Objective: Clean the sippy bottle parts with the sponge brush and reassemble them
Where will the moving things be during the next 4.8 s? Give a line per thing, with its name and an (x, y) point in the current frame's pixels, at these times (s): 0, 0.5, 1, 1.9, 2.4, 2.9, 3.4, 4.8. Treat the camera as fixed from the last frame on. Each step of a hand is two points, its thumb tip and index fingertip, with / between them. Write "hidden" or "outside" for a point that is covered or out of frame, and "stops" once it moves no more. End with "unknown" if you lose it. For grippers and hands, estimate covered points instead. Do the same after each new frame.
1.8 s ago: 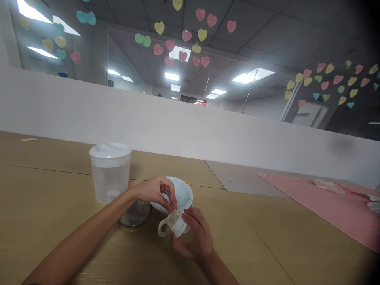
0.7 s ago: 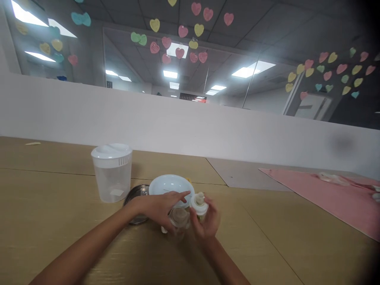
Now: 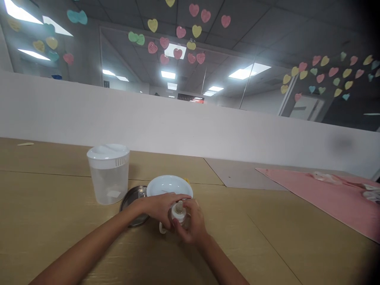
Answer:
left hand: (170, 229)/(193, 197) (172, 228)/(193, 197) (171, 220)/(192, 196) (169, 220)/(178, 205) (171, 223)/(179, 204) (171, 227)/(188, 195) (170, 225)/(189, 187) (138, 191)/(139, 186)
right hand: (177, 219)/(182, 206) (185, 219)/(182, 216) (176, 236)/(167, 224) (178, 232)/(169, 224) (182, 230)/(174, 224) (183, 212)/(183, 201) (176, 213)/(180, 205) (174, 214)/(179, 199)

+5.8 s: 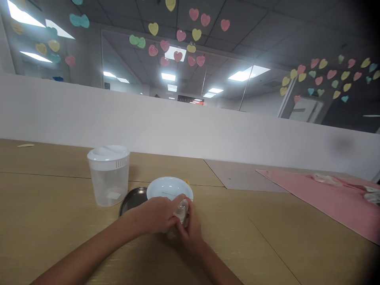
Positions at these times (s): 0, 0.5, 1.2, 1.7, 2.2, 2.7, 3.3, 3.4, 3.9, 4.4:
clear dome bottle cap: (182, 208) (183, 209) (182, 209) (181, 208) (181, 208) (182, 208) (182, 209) (181, 207) (180, 204) (176, 192)
left hand: (179, 218)/(183, 204) (177, 216)/(182, 205) (179, 215)/(182, 206) (179, 213)/(187, 202) (180, 214)/(187, 202) (179, 217)/(186, 204) (183, 214)/(189, 203) (184, 213)/(189, 203) (182, 208)/(188, 198) (176, 197)/(183, 185)

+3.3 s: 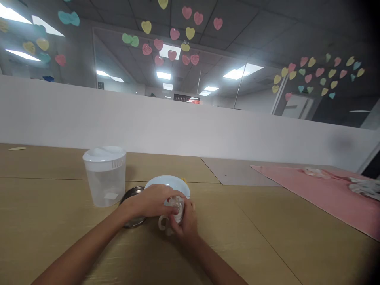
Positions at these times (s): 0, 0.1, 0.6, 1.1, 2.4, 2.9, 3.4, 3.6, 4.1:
white screw collar ring: (178, 214) (178, 213) (176, 211) (175, 210) (176, 211) (177, 208) (177, 208) (178, 202) (172, 175)
translucent silicone spout: hidden hidden hidden (175, 205) (176, 204) (177, 203) (177, 201) (179, 194) (171, 168)
clear dome bottle cap: (178, 205) (177, 203) (176, 200) (172, 188) hidden hidden hidden hidden hidden
left hand: (179, 210)/(185, 199) (180, 209)/(185, 200) (178, 204)/(184, 195) (173, 194)/(179, 182) (176, 214)/(184, 188) (183, 215)/(184, 191) (174, 210)/(187, 190) (178, 207)/(184, 186) (173, 178)/(172, 162)
right hand: (172, 212)/(176, 197) (172, 212)/(176, 196) (171, 211)/(179, 192) (171, 212)/(179, 194) (166, 217)/(179, 196) (169, 214)/(181, 195) (170, 212)/(179, 195) stops

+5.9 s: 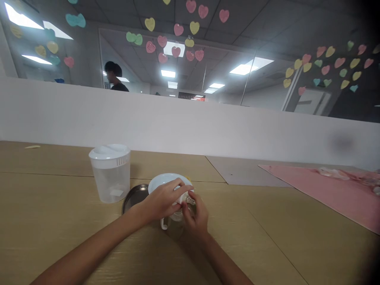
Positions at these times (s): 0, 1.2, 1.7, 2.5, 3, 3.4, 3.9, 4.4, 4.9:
clear sippy bottle with white handles: (176, 222) (176, 222) (176, 222) (171, 218) (172, 217) stops
white screw collar ring: (183, 197) (174, 178) (163, 191) (161, 195) stops
translucent silicone spout: (189, 199) (198, 202) (187, 193) (182, 191) stops
translucent pitcher with white lid: (111, 173) (111, 173) (111, 173) (111, 173) (117, 170) (118, 160) (126, 159) (144, 166) (124, 165)
left hand: (179, 201)/(193, 191) (178, 186)/(178, 174) (165, 197)/(169, 186) (123, 159)/(106, 134) (126, 159)/(109, 134) (144, 163)/(136, 132) (151, 169)/(148, 137) (165, 185)/(173, 151) (140, 159)/(121, 128)
right hand: (186, 202)/(188, 193) (198, 208)/(192, 192) (187, 194)/(188, 190) (171, 218)/(172, 203) (171, 215)/(173, 202) (172, 215)/(173, 203) (170, 216)/(176, 201) (177, 213)/(187, 194) (174, 215)/(181, 197)

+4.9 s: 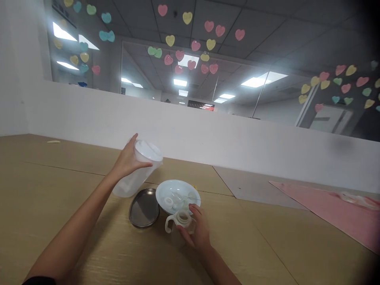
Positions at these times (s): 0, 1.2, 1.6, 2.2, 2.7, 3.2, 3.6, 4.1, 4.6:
translucent pitcher with white lid: (137, 168) (121, 177) stops
yellow sponge brush with green handle: hidden hidden hidden (202, 201) (204, 201) (206, 200) (201, 188) stops
thin straw with white tip: hidden hidden hidden hidden hidden hidden (183, 178) (184, 175) (180, 168)
left hand: (152, 163)/(137, 133) (124, 166)/(108, 136) (185, 196)/(188, 189) (184, 197)/(185, 199) (182, 200)/(182, 202) (180, 201)/(183, 200) (181, 179)/(183, 183) (187, 175)/(185, 180) (179, 172)/(178, 174)
right hand: (180, 224)/(189, 206) (205, 207)/(209, 200) (199, 211)/(203, 206) (204, 211)/(203, 201) (204, 209)/(205, 200) (206, 207)/(206, 200) (204, 203)/(202, 193) (202, 205)/(201, 195) (201, 203)/(200, 196)

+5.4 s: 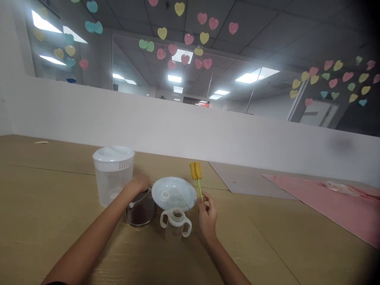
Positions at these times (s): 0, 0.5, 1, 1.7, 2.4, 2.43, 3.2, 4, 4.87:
clear dome bottle cap: hidden hidden (173, 181) (168, 172) (170, 177) (170, 177) (181, 177) (178, 180) (156, 168)
yellow sponge brush with green handle: (199, 184) (197, 183) (196, 185) (186, 189) (181, 194) (181, 194) (189, 195) (186, 196) (193, 188)
left hand: (151, 188)/(149, 189) (174, 200)/(177, 190) (173, 186)/(180, 173) (165, 177)/(175, 151) (166, 180)/(186, 163) (167, 180)/(186, 162) (179, 178)/(186, 169) (181, 174)/(182, 175) (156, 171)/(161, 160)
right hand: (200, 197)/(200, 193) (199, 198)/(199, 193) (198, 198)/(198, 194) (192, 206)/(189, 199) (190, 209)/(186, 200) (189, 209)/(186, 200) (195, 207)/(193, 200) (192, 207)/(190, 199) (196, 201)/(193, 196)

